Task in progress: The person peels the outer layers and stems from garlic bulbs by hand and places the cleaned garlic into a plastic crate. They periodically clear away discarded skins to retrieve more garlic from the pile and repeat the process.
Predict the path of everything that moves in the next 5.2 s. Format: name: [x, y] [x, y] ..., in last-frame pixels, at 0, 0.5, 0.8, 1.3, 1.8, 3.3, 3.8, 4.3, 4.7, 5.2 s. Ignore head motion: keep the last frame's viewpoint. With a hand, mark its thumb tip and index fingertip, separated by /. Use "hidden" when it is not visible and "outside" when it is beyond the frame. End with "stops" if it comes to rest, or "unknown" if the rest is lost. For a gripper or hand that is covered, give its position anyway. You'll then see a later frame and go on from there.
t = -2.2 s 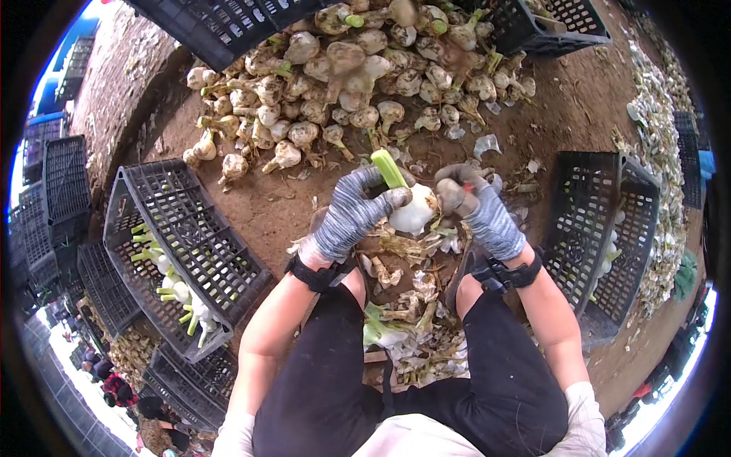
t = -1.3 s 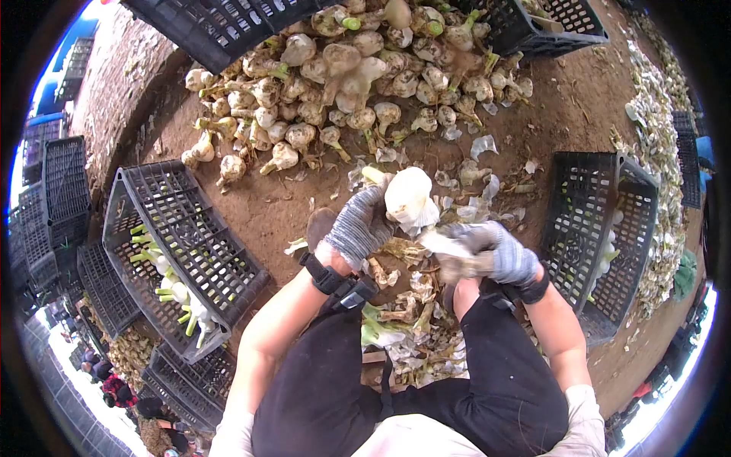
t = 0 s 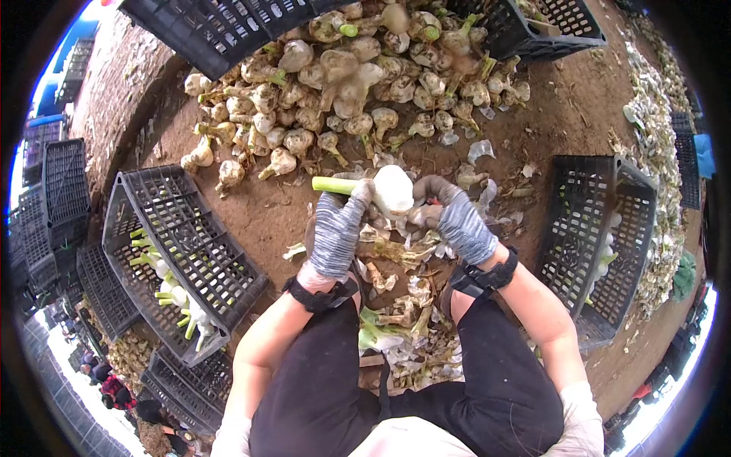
large garlic bulb with green stem: [392, 190] [142, 283] [147, 275] stops
garlic bulb with thin stem: [423, 126] [423, 126] [429, 128] [425, 181] [416, 181] [412, 193] [422, 213] [406, 199] [429, 201] [642, 261]
small red-handled knife: hidden hidden hidden hidden hidden hidden hidden hidden [454, 214] [540, 237]
left hand: [370, 186]/[369, 184] [139, 299]/[126, 302] [269, 227]/[252, 214] [431, 207]/[418, 160] [420, 199]/[411, 161] [410, 191]/[399, 164] [406, 205]/[411, 194] [386, 199]/[400, 190] [403, 194]/[410, 195] [353, 139]/[367, 116]
right hand: [413, 212]/[413, 202] [440, 134]/[433, 111] [435, 137]/[434, 130] [438, 168]/[430, 169] [439, 187]/[431, 175] [430, 215]/[435, 180] [465, 179]/[450, 179] [432, 280]/[423, 270] [427, 222]/[432, 189] [555, 251]/[504, 214]

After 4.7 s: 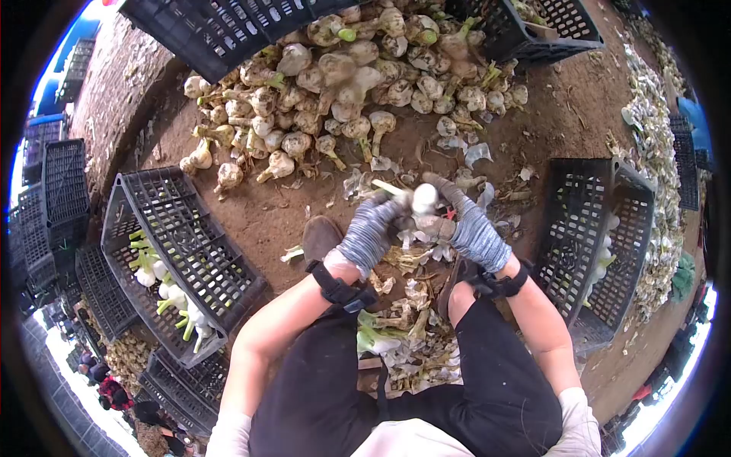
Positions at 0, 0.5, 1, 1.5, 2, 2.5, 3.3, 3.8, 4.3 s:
garlic bulb with thin stem: [425, 199] [637, 259] hidden hidden hidden hidden hidden hidden hidden
garlic bulb with thick stem: [356, 127] [350, 119] [423, 180] [420, 185] [417, 196] [447, 205] [425, 193] [436, 199] [422, 179]
small red-handled knife: [450, 213] [536, 235] hidden hidden hidden hidden [456, 203] hidden hidden
left hand: [399, 193]/[406, 193] [350, 139]/[365, 115] [433, 209]/[413, 160] [426, 211]/[415, 172] [409, 169]/[405, 168] [432, 204]/[428, 190] [420, 186]/[416, 176] [426, 195]/[423, 172] [398, 170]/[403, 155]
right hand: [423, 220]/[428, 187] [551, 248]/[499, 212] [426, 183]/[428, 160] [443, 194]/[437, 178] [444, 213]/[448, 184] [455, 204]/[452, 188] [434, 201]/[442, 173] [451, 188]/[455, 178] [490, 239]/[473, 225]

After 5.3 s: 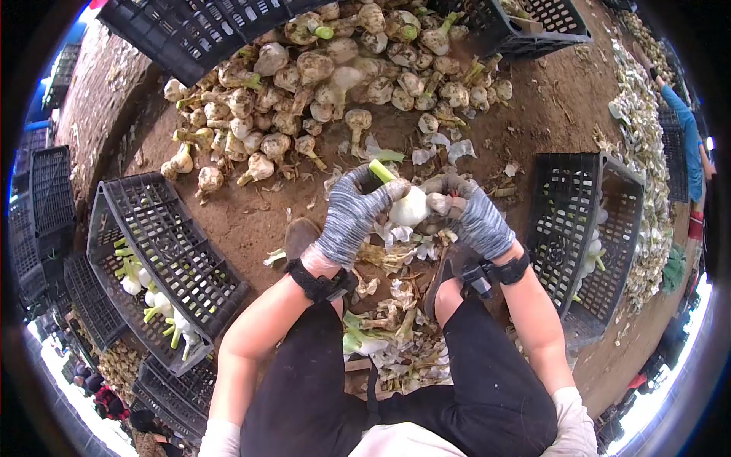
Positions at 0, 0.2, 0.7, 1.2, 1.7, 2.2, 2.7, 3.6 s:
garlic bulb with thick stem: [408, 207] [409, 205] [409, 196] [396, 193] [170, 282] hidden hidden hidden
small garlic bulb: [427, 123] [427, 123] [427, 123] [427, 123] [427, 123] [402, 167] [419, 193] [393, 199]
small red-handled knife: [450, 201] [458, 199] [469, 205] [456, 196] [443, 188] [430, 180] [459, 185] [450, 206]
left hand: [405, 187]/[399, 180] [407, 189]/[400, 179] [378, 183]/[385, 172] [366, 178]/[387, 167] [149, 263]/[159, 258] [370, 194]/[363, 168] [418, 214]/[412, 170] [384, 183]/[406, 199]
right hand: [432, 199]/[426, 196] [435, 201]/[429, 195] [435, 209]/[435, 187] [452, 187]/[444, 173] [439, 135]/[450, 127] [405, 174]/[413, 151] [441, 180]/[434, 167] [422, 210]/[419, 188]

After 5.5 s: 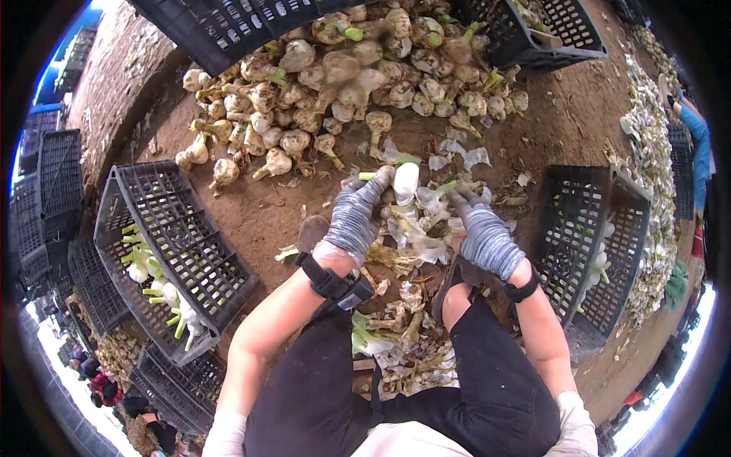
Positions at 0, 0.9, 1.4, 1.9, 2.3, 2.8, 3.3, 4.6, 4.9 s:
garlic bulb with long stem: [378, 122] [405, 147] [441, 189] [444, 192] [436, 195] [432, 193] [434, 206] stops
small red-handled knife: hidden [435, 226] hidden hidden hidden hidden hidden hidden [471, 202]
left hand: [388, 171]/[395, 176] [399, 142]/[390, 128] [445, 215]/[432, 165] [443, 217]/[436, 168] [427, 193]/[439, 186] [448, 213]/[426, 165] [419, 183]/[444, 204] [424, 199]/[428, 187] [426, 206]/[432, 190]
right hand: [451, 234]/[451, 196] [422, 236]/[432, 200] [465, 185]/[454, 180] [464, 193]/[457, 183] [459, 204]/[454, 191] [456, 203]/[451, 198] [471, 203]/[459, 187] [453, 223]/[445, 200] [458, 198]/[449, 193]

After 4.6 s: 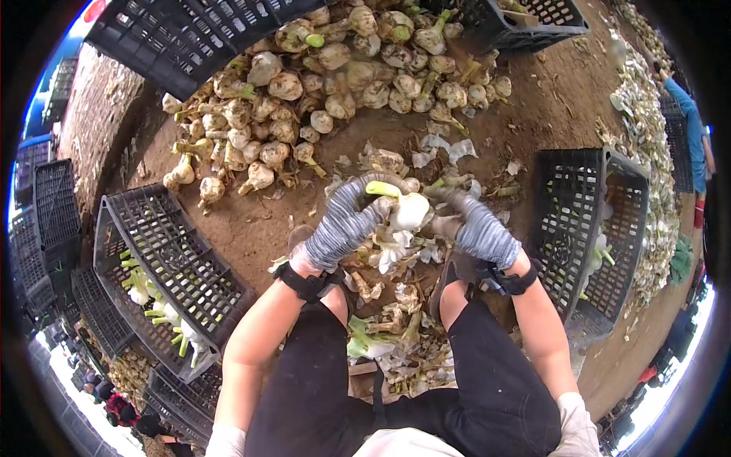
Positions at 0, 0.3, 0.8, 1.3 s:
left hand: [397, 204]/[403, 190] [403, 210]/[408, 193] [386, 191]/[393, 178] [393, 194]/[398, 181]
right hand: [436, 224]/[427, 200] [436, 199]/[428, 194] [425, 243]/[419, 235] [435, 187]/[427, 183]

